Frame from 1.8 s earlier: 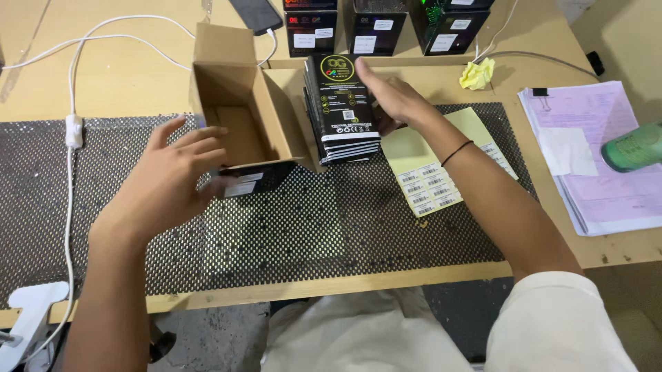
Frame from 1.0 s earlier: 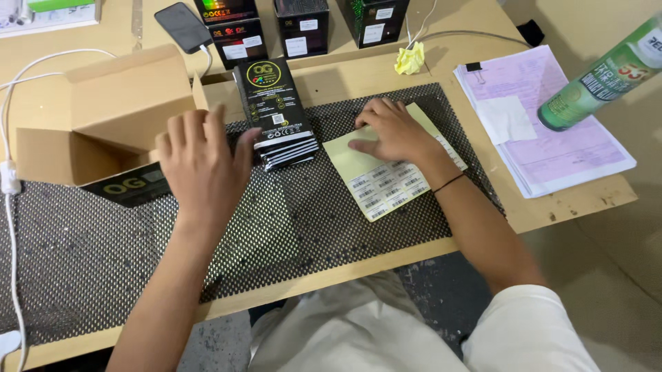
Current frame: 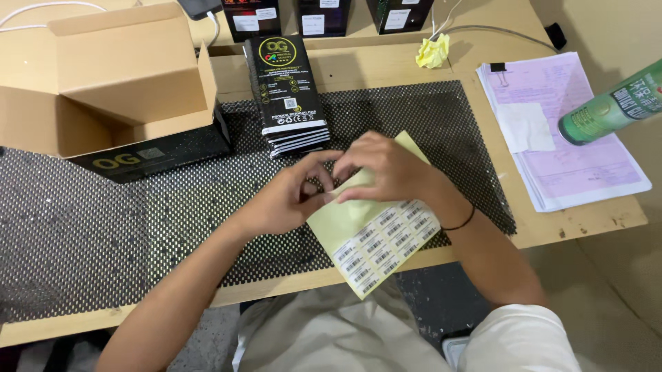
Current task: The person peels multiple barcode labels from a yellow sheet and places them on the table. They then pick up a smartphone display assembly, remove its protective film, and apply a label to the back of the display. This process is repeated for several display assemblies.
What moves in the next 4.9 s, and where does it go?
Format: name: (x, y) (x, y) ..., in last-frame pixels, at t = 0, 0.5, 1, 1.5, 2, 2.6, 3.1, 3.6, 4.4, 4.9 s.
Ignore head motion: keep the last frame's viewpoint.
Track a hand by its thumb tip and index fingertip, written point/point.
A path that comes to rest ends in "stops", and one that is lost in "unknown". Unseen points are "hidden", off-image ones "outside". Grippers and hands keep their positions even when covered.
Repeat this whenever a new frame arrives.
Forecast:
yellow barcode label sheet: (374, 217) (356, 179) (343, 174) (303, 208) (296, 211) (202, 150) hidden hidden (273, 195) (266, 160)
white barcode label: hidden hidden hidden hidden hidden (378, 137) (302, 292) stops
left hand: (332, 204)/(342, 161) (292, 174)/(298, 131) (269, 150)/(253, 110) (300, 182)/(310, 175) (310, 187)/(312, 172) (193, 119)/(180, 121) unknown
right hand: (336, 206)/(335, 185) (397, 135)/(390, 99) (375, 163)/(367, 135) (327, 197)/(319, 173) (319, 197)/(314, 191) (391, 147)/(398, 143) (301, 294)/(310, 291) (303, 301)/(312, 254) (301, 208)/(290, 191) (325, 202)/(329, 188)

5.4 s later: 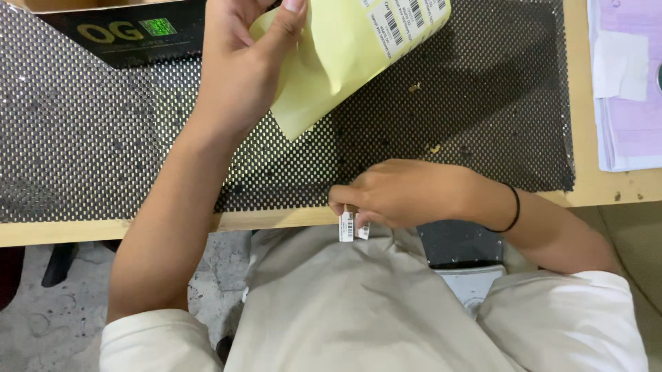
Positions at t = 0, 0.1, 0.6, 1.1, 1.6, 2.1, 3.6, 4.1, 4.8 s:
yellow barcode label sheet: (346, 50) (348, 51) (352, 52) (359, 69) (348, 118) (341, 140) (350, 89) (350, 136) (356, 81)
white barcode label: hidden hidden hidden hidden hidden (402, 88) (376, 228) stops
left hand: (304, 1)/outside (305, 3)/outside (309, 7)/(303, 7) (333, 36)/(321, 29) (360, 96)/(372, 104) (365, 102)/(367, 127) (349, 57)/(339, 72) (360, 83)/(350, 88) (321, 6)/outside
right hand: (362, 233)/(347, 220) (359, 233)/(349, 215) (345, 219)/(376, 179) (421, 106)/(430, 69) (387, 95)/(374, 78) (387, 120)/(384, 124) (412, 147)/(416, 122) (374, 128)/(364, 116) (402, 226)/(393, 220)

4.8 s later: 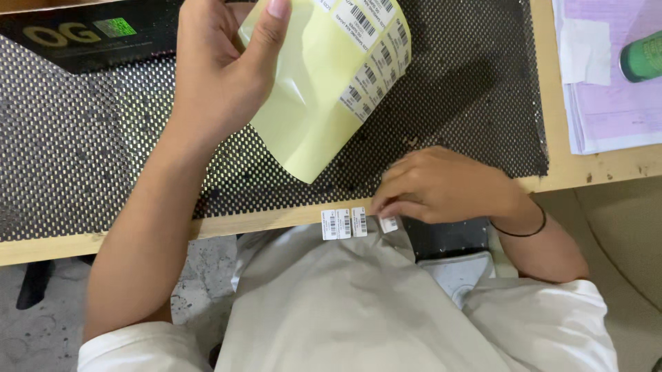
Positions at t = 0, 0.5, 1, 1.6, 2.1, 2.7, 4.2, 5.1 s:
yellow barcode label sheet: (326, 77) (330, 68) (317, 85) (318, 72) (281, 60) (279, 51) (337, 10) (328, 40)
white barcode label: (388, 222) (376, 221) stops
white barcode label: hidden hidden hidden (366, 102) (329, 218) (310, 229) stops
left hand: (282, 1)/outside (291, 2)/(274, 17) (301, 31)/(306, 50) (281, 21)/outside outside/(167, 3) outside (290, 29)/(316, 41) outside
right hand: (384, 221)/(375, 216) (368, 217)/(399, 184) (357, 126)/(335, 117) (362, 117)/(362, 120) (332, 223)/(334, 224) (329, 213)/(358, 184) (372, 67)/(398, 8) (403, 108)/(410, 102)

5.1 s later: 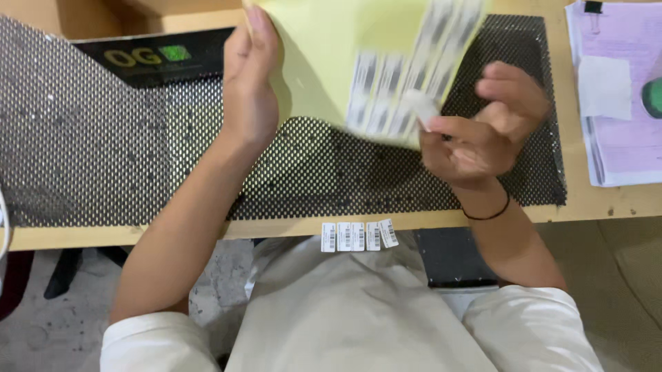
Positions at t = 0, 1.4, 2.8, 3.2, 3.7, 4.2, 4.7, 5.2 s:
yellow barcode label sheet: (362, 62) (330, 24) (357, 37) (347, 62) (352, 42) (364, 41) (300, 33) (314, 32)
white barcode label: (422, 107) (314, 238) stops
white barcode label: hidden hidden hidden hidden hidden (372, 120) (313, 223) (301, 239)
left hand: (262, 22)/(293, 9) (274, 10)/(296, 56) (321, 30)/(346, 86) (332, 47)/(346, 97) (351, 82)/(351, 94) (349, 80)/(347, 93) outside/(244, 1) (271, 0)/(253, 35)
right hand: (426, 126)/(434, 121) (392, 180)/(415, 172) (371, 100)/(374, 102) (365, 123)/(363, 123) (366, 111)/(367, 106) (369, 120)/(374, 125) (316, 219)/(318, 215) (297, 230)/(299, 224)

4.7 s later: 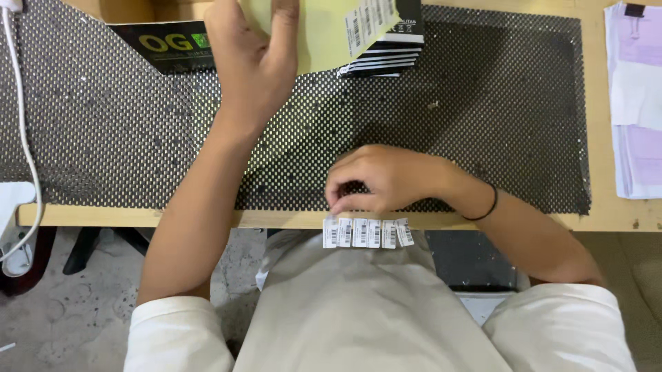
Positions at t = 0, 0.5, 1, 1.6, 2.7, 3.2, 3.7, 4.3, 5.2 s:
yellow barcode label sheet: (331, 31) (345, 30) (358, 1) (385, 3) (375, 38) (383, 69) (387, 56) (398, 55) (396, 75)
white barcode label: (331, 219) (317, 235) (316, 228) stops
white barcode label: hidden hidden hidden hidden (403, 119) (426, 232) (416, 232) stops
left hand: outside outside/(285, 32) outside (370, 19)/(388, 47) (341, 19)/(357, 28) (361, 32)/(361, 49) (368, 43)/(379, 49) (363, 48)/(391, 60) (355, 48)/(391, 98)
right hand: (334, 215)/(336, 212) (314, 226)/(315, 220) (355, 194)/(383, 179) (389, 114)/(382, 116) (412, 132)/(417, 135) (423, 230)/(427, 231) (416, 203)/(438, 164) (415, 114)/(421, 102) (415, 138)/(427, 134)

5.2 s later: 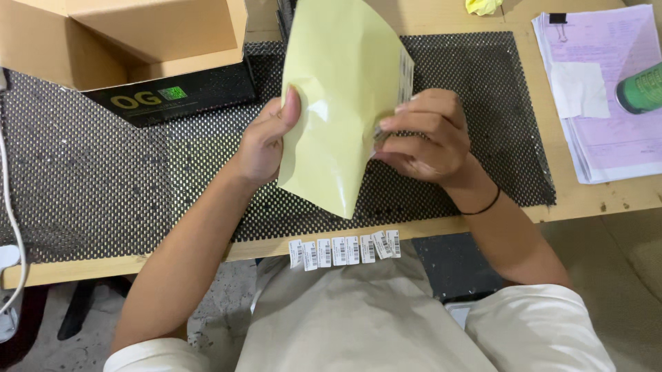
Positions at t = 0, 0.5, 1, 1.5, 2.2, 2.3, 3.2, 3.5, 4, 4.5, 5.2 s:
yellow barcode label sheet: (339, 103) (318, 102) (302, 99) (307, 85) (316, 82) (330, 71) (338, 74) (309, 80) (283, 78) (268, 71) (348, 55)
white barcode label: (376, 145) (330, 239) (287, 260) stops
white barcode label: hidden hidden hidden hidden hidden hidden (358, 140) (327, 153) (253, 267) (262, 268) (265, 264)
left hand: (295, 86)/(337, 124) (260, 78)/(278, 76) (257, 72)/(285, 86) (261, 65)/(268, 102) (253, 96)/(335, 74) (301, 150)/(341, 82) (359, 135)/(362, 99) (300, 85)/(327, 82) (259, 63)/(256, 101) (254, 64)/(258, 98) (294, 79)/(268, 26)
right hand: (368, 155)/(380, 151) (332, 245)/(333, 241) (285, 264)/(280, 242) (281, 248)/(294, 232) (359, 144)/(360, 111) (359, 133)/(364, 98) (359, 116)/(365, 123) (350, 154)/(354, 155) (272, 264)/(281, 259) (270, 268)/(272, 227) (438, 58)/(442, 38)

